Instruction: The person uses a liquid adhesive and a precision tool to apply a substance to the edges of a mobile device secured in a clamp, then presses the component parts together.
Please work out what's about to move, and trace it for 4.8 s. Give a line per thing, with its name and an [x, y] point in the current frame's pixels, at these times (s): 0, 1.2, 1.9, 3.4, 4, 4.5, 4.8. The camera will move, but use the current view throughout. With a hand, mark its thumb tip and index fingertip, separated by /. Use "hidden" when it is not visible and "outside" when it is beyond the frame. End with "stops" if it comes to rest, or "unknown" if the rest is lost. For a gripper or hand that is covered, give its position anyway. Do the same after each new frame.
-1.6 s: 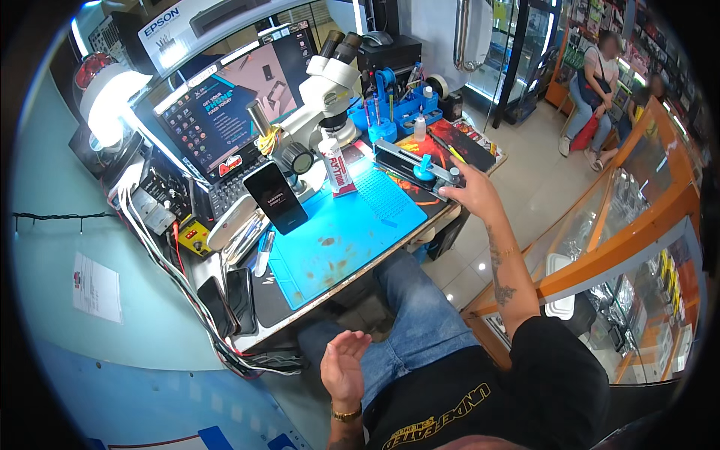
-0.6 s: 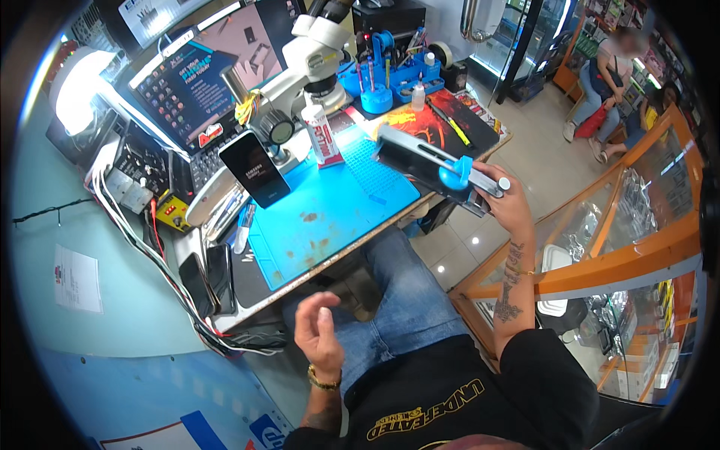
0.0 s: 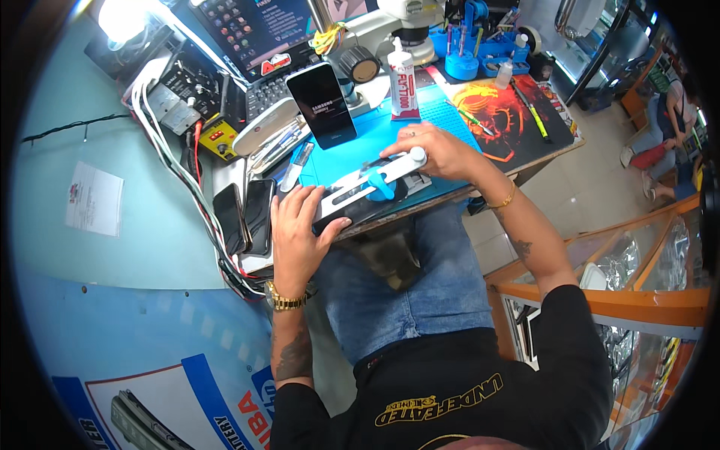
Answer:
left hand: [345, 222]/[318, 188] [391, 204]/[367, 163] [381, 218]/[366, 165] [354, 252]/[333, 190] [368, 238]/[353, 176] [354, 235]/[337, 178] [383, 223]/[367, 171]
right hand: [407, 170]/[381, 153] [414, 161]/[404, 148] [412, 162]/[408, 146] [414, 183]/[408, 156] [412, 176]/[408, 144] [438, 166]/[430, 143] [431, 176]/[420, 161]

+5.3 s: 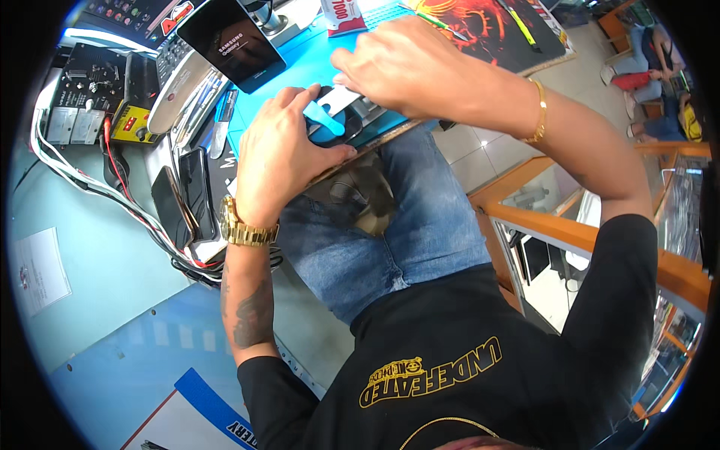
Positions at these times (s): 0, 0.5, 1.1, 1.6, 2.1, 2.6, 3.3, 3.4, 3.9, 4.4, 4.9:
metal clamp with blue suction cup and black phone: [330, 117] [332, 113] [333, 198] [308, 220] [315, 236] [322, 238] [363, 277] [371, 284] [391, 286] [376, 271] [333, 272]
left hand: [341, 149]/[315, 90] [342, 154]/[315, 91] [346, 269]/[344, 143] [336, 265]/[296, 155] [346, 249]/[309, 144] [352, 262]/[333, 168] [389, 314]/[374, 236] [393, 322]/[384, 243] [400, 331]/[401, 263] [382, 302]/[372, 235] [358, 273]/[308, 231]
right hand: [361, 80]/[358, 66] [361, 85]/[358, 71] [466, 113]/[440, 57] [445, 92]/[345, 24] [440, 133]/outside [416, 144]/outside [410, 242]/[385, 180] [413, 257]/[395, 192] [442, 262]/[439, 197] [446, 245]/[437, 181] [408, 288]/[393, 257]

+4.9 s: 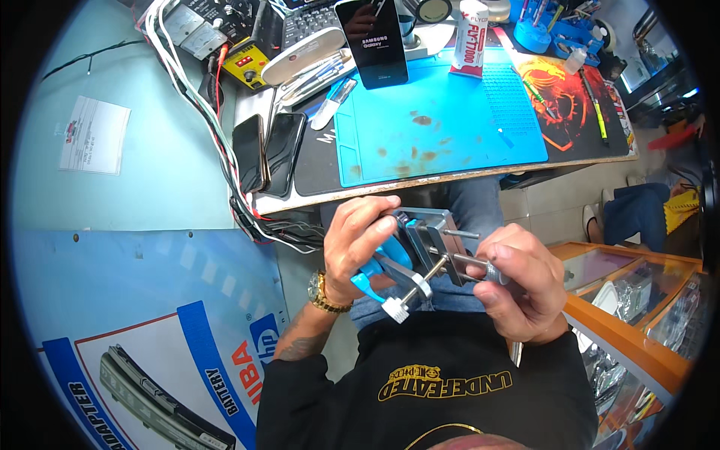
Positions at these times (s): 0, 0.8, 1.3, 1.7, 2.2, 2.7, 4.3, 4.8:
metal clamp with blue suction cup and black phone: [407, 256] [400, 252] [392, 214] [407, 136] [397, 143] [386, 144] stops
small clear needle-tip bottle: [575, 61] [575, 61] [575, 61] [575, 61] [576, 59] [486, 156] [483, 128] [485, 133]
left hand: [415, 271]/[396, 217] [415, 259]/[358, 215] [396, 244]/[365, 175] [393, 176]/[397, 112] [383, 173]/[389, 113] [338, 184]/[343, 125] stops
right hand: [466, 287]/[478, 250] [408, 307]/[404, 255] [497, 258]/[504, 204] [590, 74]/[602, 68] [573, 58]/[581, 57] [490, 169]/[482, 143] [485, 141]/[476, 127] [490, 146]/[478, 132]

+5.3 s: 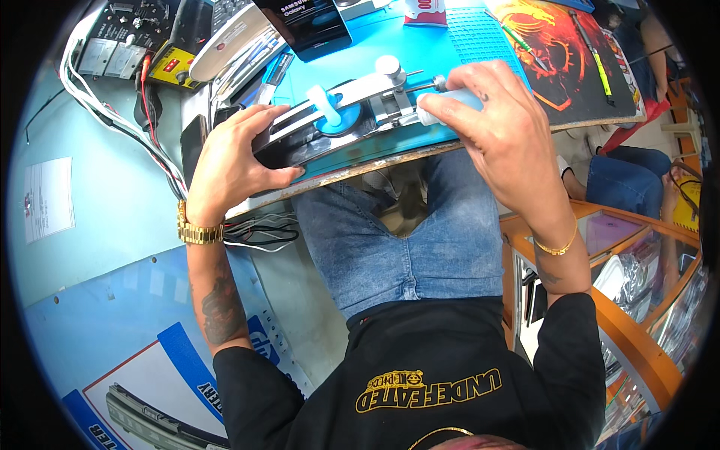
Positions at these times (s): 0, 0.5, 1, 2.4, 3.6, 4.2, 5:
metal clamp with blue suction cup and black phone: [338, 116] [341, 125] [347, 114] [338, 117] [331, 141] [324, 156] [320, 121]
small clear needle-tip bottle: [448, 107] [552, 62] [575, 41] hidden [613, 48] [613, 48] [573, 43]
left hand: [290, 171]/[283, 110] [289, 179]/[282, 113] [346, 159]/[318, 82] [353, 143]/[335, 98] [309, 196]/[312, 105] [309, 217]/[311, 122] [313, 180]/[311, 101]
right hand: [460, 120]/[436, 101] [541, 70]/[552, 43] [557, 42]/[589, 25] [385, 103]/[382, 92] [446, 141]/[442, 99] [446, 105]/[421, 26] [583, 47]/[618, 41]

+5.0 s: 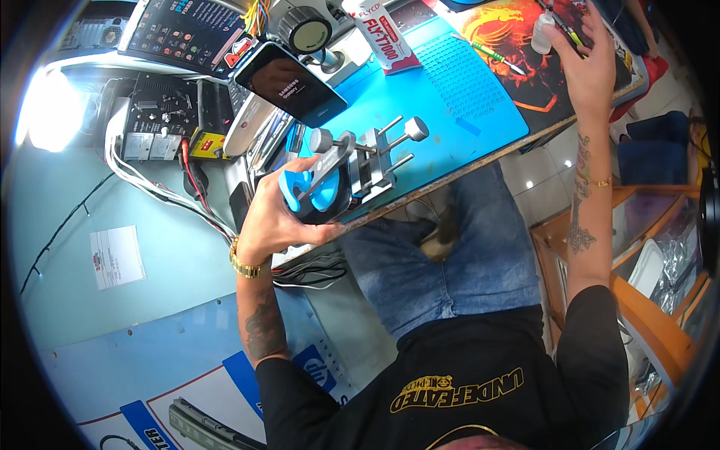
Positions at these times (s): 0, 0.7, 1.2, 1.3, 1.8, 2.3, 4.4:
metal clamp with blue suction cup and black phone: [335, 180] [344, 173] [353, 180] [353, 188] [363, 205] [363, 203] [363, 190]
small clear needle-tip bottle: [543, 33] [474, 103] [426, 104] [419, 110] [410, 117] [408, 117] [446, 122]
left hand: [337, 229]/[325, 164] [337, 214]/[332, 160] [344, 219]/[335, 158] [346, 224]/[334, 163] [343, 240]/[320, 181] [344, 240]/[320, 180] [323, 244]/[297, 179]
right hand: [555, 31]/[586, 8] [464, 103]/[461, 55] [425, 120]/[403, 95] [426, 126]/[400, 100] [437, 139]/[409, 118] [432, 138]/[404, 119] [457, 144]/[430, 110]

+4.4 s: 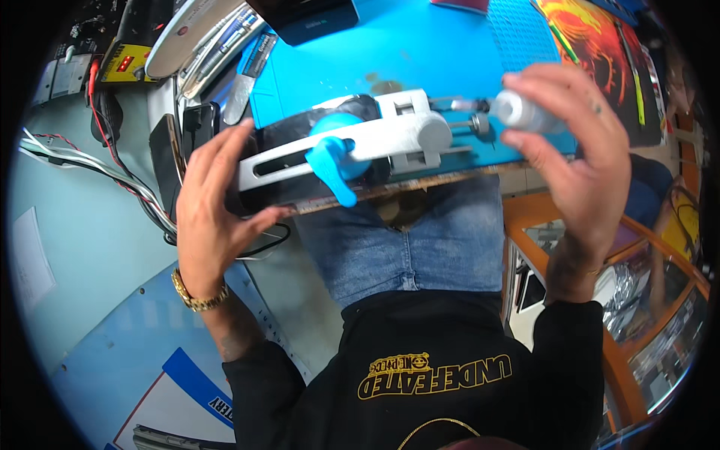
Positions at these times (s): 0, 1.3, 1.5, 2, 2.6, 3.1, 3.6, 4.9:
metal clamp with blue suction cup and black phone: [343, 146] [335, 133] [333, 133] [332, 132] [341, 131] [363, 128] [352, 130] [351, 132]
small clear needle-tip bottle: [526, 111] [482, 172] [482, 175] [477, 180] [628, 92] [609, 57] [634, 77] [634, 77]
left hand: [275, 213]/[248, 121] [281, 196]/[233, 104] [280, 193]/[232, 104] [279, 193]/[233, 104] [286, 192]/[235, 102] [363, 167]/[349, 40] [360, 161]/[358, 30] [322, 178]/[305, 41]
right hand: [512, 134]/[507, 82] [475, 176]/[473, 153] [477, 179]/[473, 158] [472, 186]/[469, 161] [618, 81]/[635, 57] [594, 52]/[639, 48] [406, 135]/[402, 116] [453, 116]/[437, 69]

